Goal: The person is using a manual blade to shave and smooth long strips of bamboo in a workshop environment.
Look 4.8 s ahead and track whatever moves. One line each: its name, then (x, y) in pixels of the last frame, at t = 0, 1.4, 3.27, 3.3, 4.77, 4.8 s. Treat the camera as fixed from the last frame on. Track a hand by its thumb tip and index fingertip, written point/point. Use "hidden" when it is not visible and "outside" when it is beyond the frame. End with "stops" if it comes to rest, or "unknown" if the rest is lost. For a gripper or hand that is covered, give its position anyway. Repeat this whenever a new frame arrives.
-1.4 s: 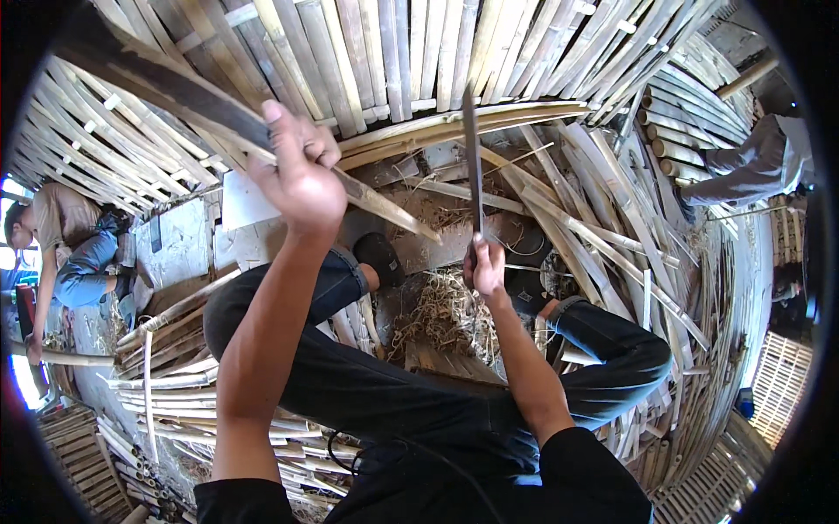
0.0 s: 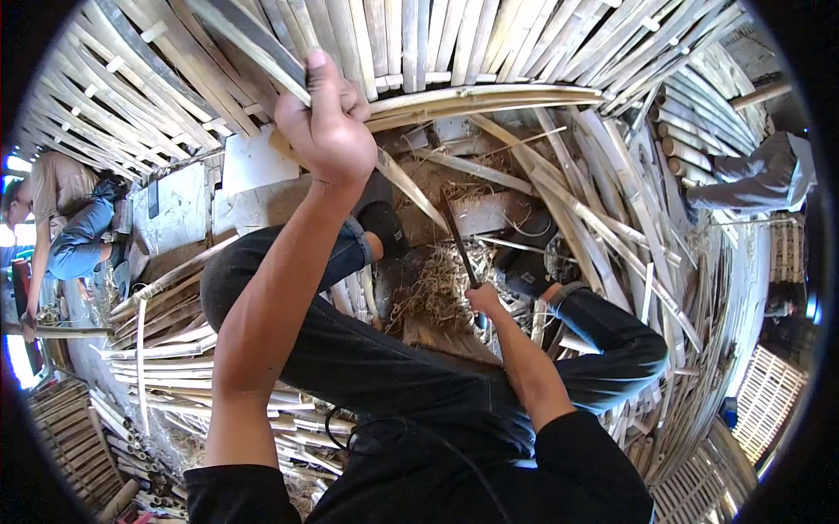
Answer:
long split bamboo strip: (387, 165) (387, 170) (402, 142) (388, 146) (384, 153) (386, 155)
dark steel machete: (460, 246) (470, 239) (462, 244) (455, 243) (447, 240) (448, 232)
left hand: (310, 54)/(327, 104) (315, 54)/(326, 96) (347, 36)/(342, 86) (338, 39)/(335, 91) (326, 59)/(329, 74) (328, 55)/(331, 72)
right hand: (467, 291)/(473, 296) (479, 283)/(486, 286) (470, 286)/(473, 291) (465, 287)/(467, 292) (460, 290)/(464, 294) (460, 284)/(466, 287)

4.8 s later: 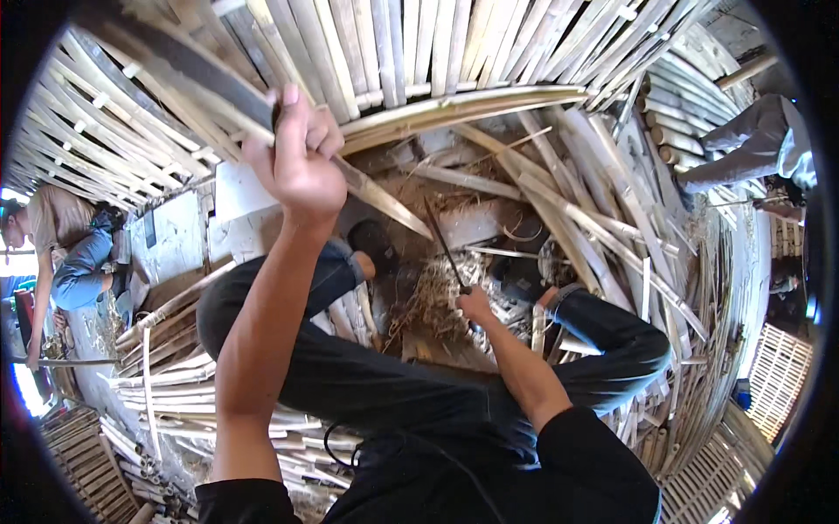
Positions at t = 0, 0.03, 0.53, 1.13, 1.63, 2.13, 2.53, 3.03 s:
long split bamboo strip: (357, 182) (359, 184) (350, 174) (354, 174) (365, 165) (346, 172) (362, 151) (290, 149)
dark steel machete: (446, 252) (446, 244) (520, 149) (451, 257) (523, 191) (465, 197) (452, 238) (471, 225)
left hand: (290, 91)/(295, 106) (292, 87)/(297, 104) (277, 97)/(282, 117) (286, 97)/(291, 129) (285, 82)/(293, 118) (272, 99)/(278, 110) (272, 76)/(282, 107) (177, 94)/(197, 135)
right hand: (461, 302)/(466, 305) (461, 295)/(466, 298) (474, 247)/(478, 246) (457, 299)/(461, 301) (461, 257)/(466, 251) (466, 263)/(470, 265) (454, 283)/(459, 285) (469, 272)/(469, 277)

